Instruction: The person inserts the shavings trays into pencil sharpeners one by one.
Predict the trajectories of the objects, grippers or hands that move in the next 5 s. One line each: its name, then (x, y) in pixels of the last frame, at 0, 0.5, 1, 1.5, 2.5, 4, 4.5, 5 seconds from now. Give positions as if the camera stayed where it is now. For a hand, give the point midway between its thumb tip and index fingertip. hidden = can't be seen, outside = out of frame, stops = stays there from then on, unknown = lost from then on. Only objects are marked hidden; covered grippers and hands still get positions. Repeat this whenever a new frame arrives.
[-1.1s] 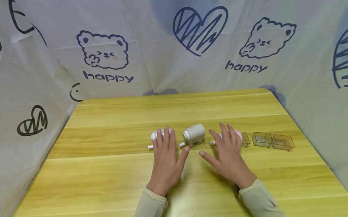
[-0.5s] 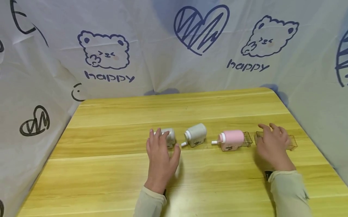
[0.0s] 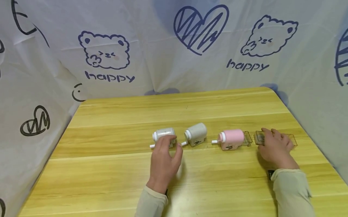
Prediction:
smoky transparent shavings tray: (260, 138) (259, 138) (259, 133) (251, 124) (226, 134) (207, 159) stops
left hand: (177, 140) (182, 144) (183, 145) (184, 146) (182, 144) (167, 133) (166, 136) (165, 138)
right hand: (256, 135) (256, 136) (255, 130) (248, 123) (224, 134) (205, 155) stops

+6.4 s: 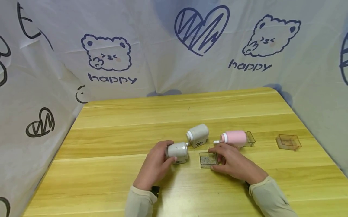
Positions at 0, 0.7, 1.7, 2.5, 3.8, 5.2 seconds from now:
smoky transparent shavings tray: (209, 160) (209, 160) (209, 159) (208, 158) (203, 157) (198, 159)
right hand: (207, 157) (207, 157) (206, 156) (208, 155) (202, 154) (197, 155)

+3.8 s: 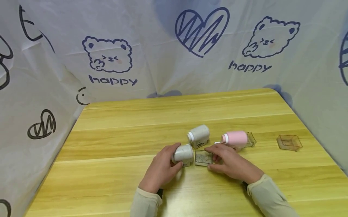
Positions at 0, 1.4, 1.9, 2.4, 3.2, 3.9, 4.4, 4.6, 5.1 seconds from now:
right hand: (203, 155) (198, 156) (197, 156) (198, 155) stops

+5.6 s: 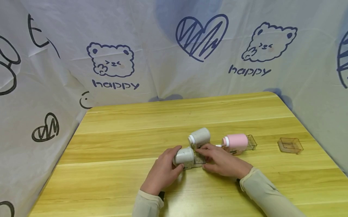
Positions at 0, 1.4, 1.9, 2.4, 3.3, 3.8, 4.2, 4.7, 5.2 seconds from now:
right hand: (196, 154) (195, 155) (193, 155) (192, 155) (190, 154) stops

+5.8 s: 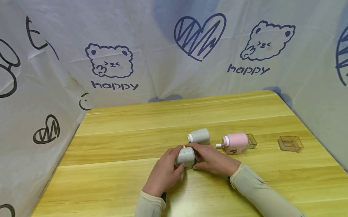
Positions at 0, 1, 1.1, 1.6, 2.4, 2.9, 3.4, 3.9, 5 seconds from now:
gray pencil sharpener: (185, 157) (185, 157) (185, 157) (185, 157) (185, 157) (185, 157) (182, 157) (171, 147) (168, 146)
left hand: (182, 152) (182, 152) (182, 152) (182, 152) (182, 152) (181, 153) (178, 152) (166, 143) (187, 150)
right hand: (187, 154) (187, 153) (186, 153) (186, 154) (184, 154) (186, 154) (204, 154) (244, 128) (248, 136)

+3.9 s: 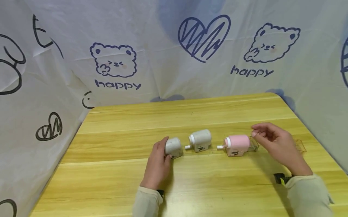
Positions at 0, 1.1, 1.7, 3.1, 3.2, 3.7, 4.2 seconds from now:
clear gray shavings tray: (253, 143) (253, 143) (252, 142) (257, 140) (258, 139) (262, 127) (238, 135)
left hand: (168, 144) (189, 151) (191, 154) stops
right hand: (247, 130) (250, 138) (247, 139) (253, 137) (254, 136) (260, 128) (237, 136)

